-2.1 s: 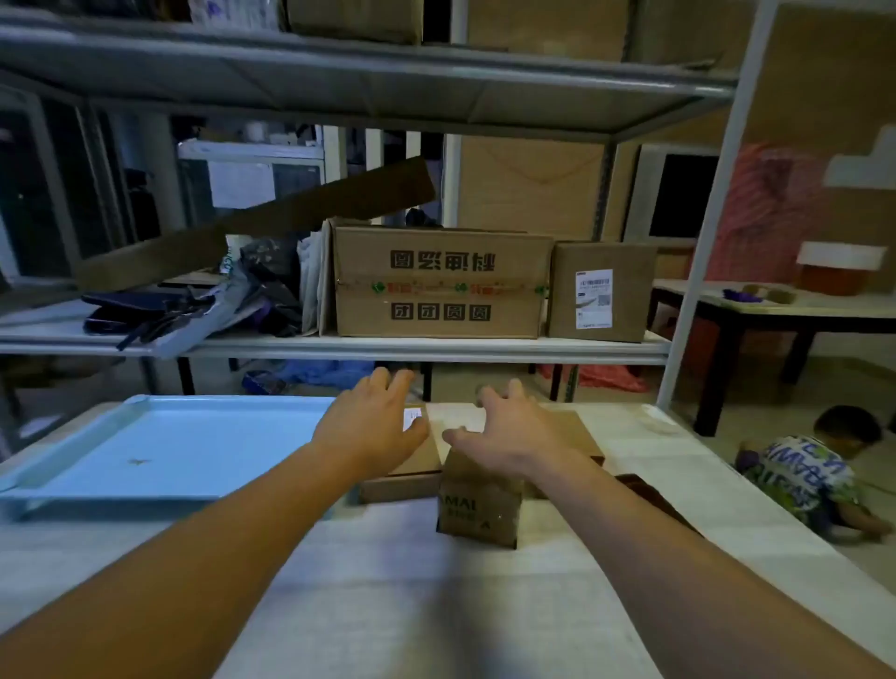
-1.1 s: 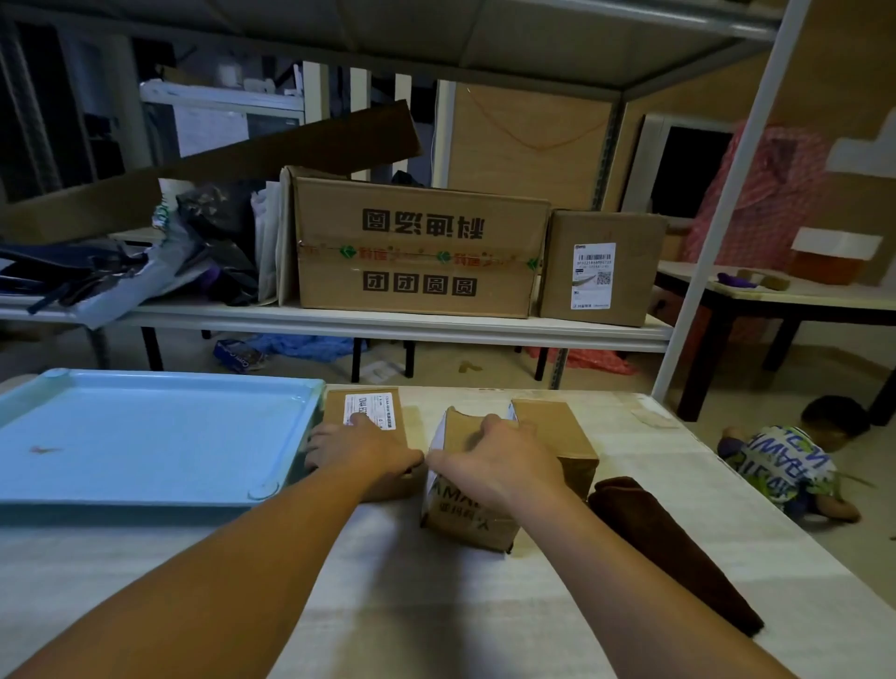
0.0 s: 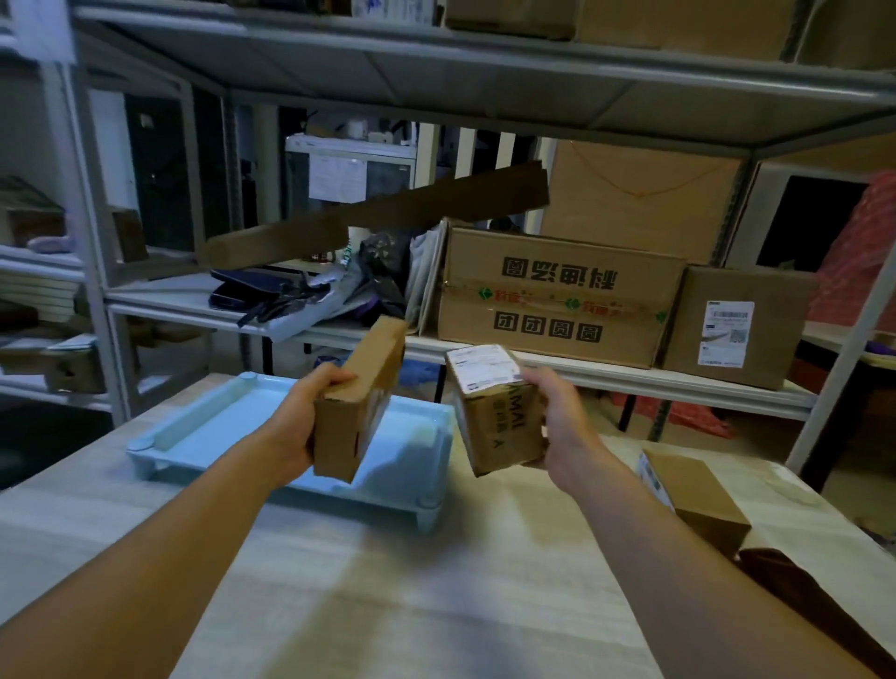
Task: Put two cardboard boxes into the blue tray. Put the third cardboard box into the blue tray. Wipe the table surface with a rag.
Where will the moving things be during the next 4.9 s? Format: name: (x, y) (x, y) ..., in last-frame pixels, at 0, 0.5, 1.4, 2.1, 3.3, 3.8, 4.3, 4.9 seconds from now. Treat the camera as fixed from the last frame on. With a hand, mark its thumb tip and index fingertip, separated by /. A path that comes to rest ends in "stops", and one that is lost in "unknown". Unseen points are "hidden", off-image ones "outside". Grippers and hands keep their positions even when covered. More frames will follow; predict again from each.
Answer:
flat cardboard box with white label: (360, 398) (340, 429) (322, 437) stops
cardboard box with printed letters: (496, 407) (404, 438) stops
small cardboard box with shipping label: (692, 501) (692, 501) (697, 512) (541, 449) (257, 406) (258, 414) stops
dark brown rag: (812, 605) (812, 605) (812, 605) (812, 605) (812, 605) (812, 605) (814, 651) (665, 606)
left hand: (352, 376)/(369, 397) (368, 425)/(344, 412) (630, 487)/(618, 464) (490, 423)/(480, 397) (278, 427)/(235, 390) (483, 477)/(482, 438) (730, 603)/(719, 557) (639, 571)/(644, 532)
right hand: (519, 372)/(501, 391) (384, 424)/(416, 417) (667, 503)/(697, 481) (582, 401)/(558, 438) (328, 453)/(334, 461) (500, 490)/(508, 467) (775, 607)/(770, 564) (671, 624)/(661, 607)

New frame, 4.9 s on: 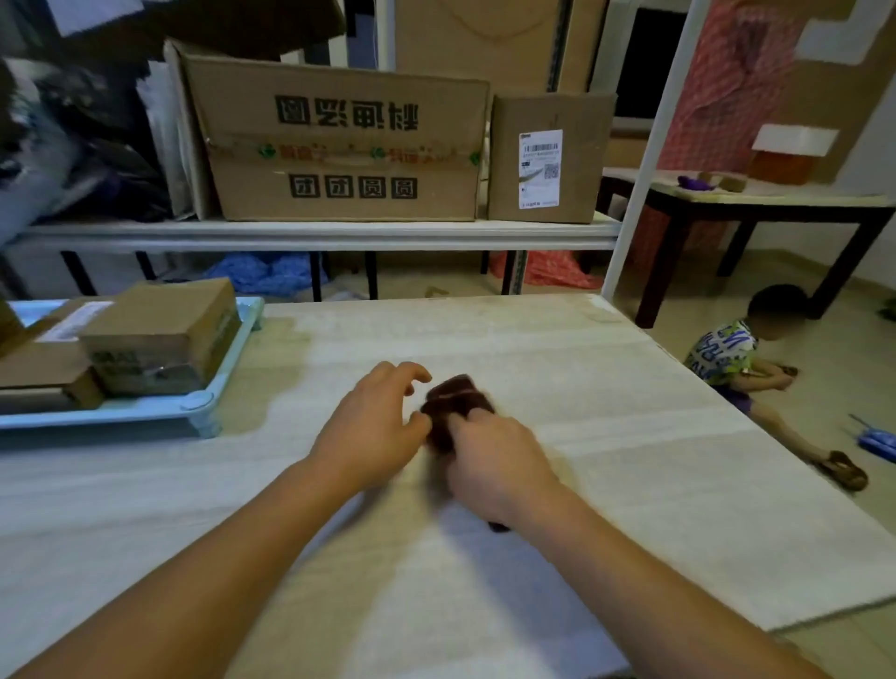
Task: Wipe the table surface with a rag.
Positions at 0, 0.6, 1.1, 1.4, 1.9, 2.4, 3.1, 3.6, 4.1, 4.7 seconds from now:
dark brown rag: (465, 434) (462, 387) (463, 344) (419, 349) (266, 476) (155, 633) (347, 506) (483, 513) (294, 659) (302, 619)
left hand: (423, 410)/(430, 374) (372, 403)/(369, 374) (318, 395)/(326, 362) (297, 384)/(300, 356) (258, 357)/(270, 348) (143, 460)/(175, 427) (236, 484)/(254, 451) (294, 491)/(319, 466) (304, 454)/(322, 423) (269, 458)/(283, 436)
right hand: (452, 449)/(451, 436) (451, 404)/(458, 404) (452, 339)/(465, 339) (411, 339)/(423, 342) (292, 494)/(261, 479) (244, 638)/(191, 624) (368, 472)/(349, 447) (491, 492)/(460, 463) (288, 663)/(279, 624) (336, 567)/(262, 551)

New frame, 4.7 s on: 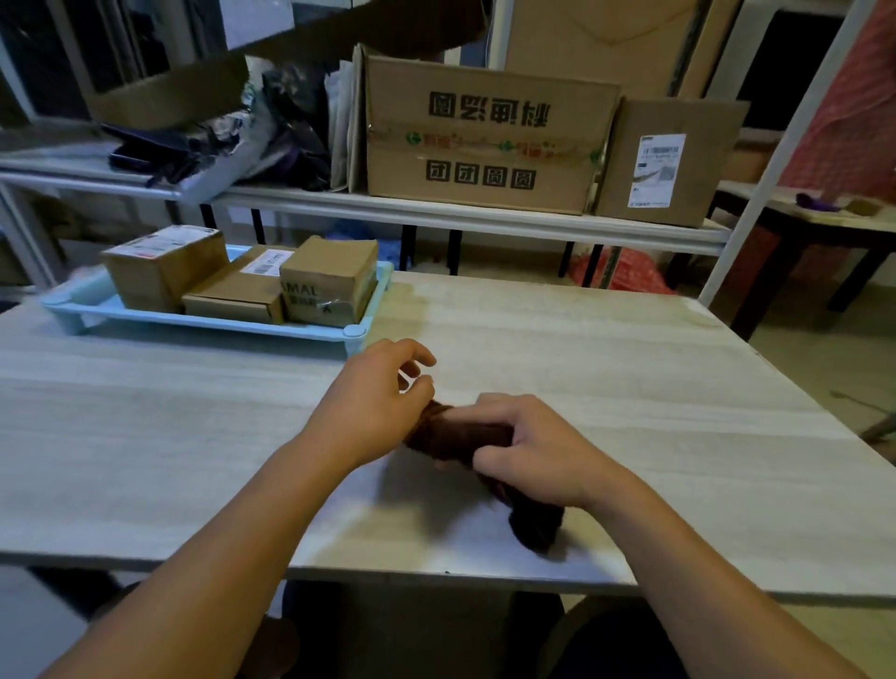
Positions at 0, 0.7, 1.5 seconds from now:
dark brown rag: (483, 459) (498, 392) (533, 399)
left hand: (430, 370)/(438, 358) (480, 366)/(484, 350) (517, 366)/(513, 343)
right hand: (478, 455)/(430, 430) (497, 388)/(497, 358) (530, 355)/(518, 339)

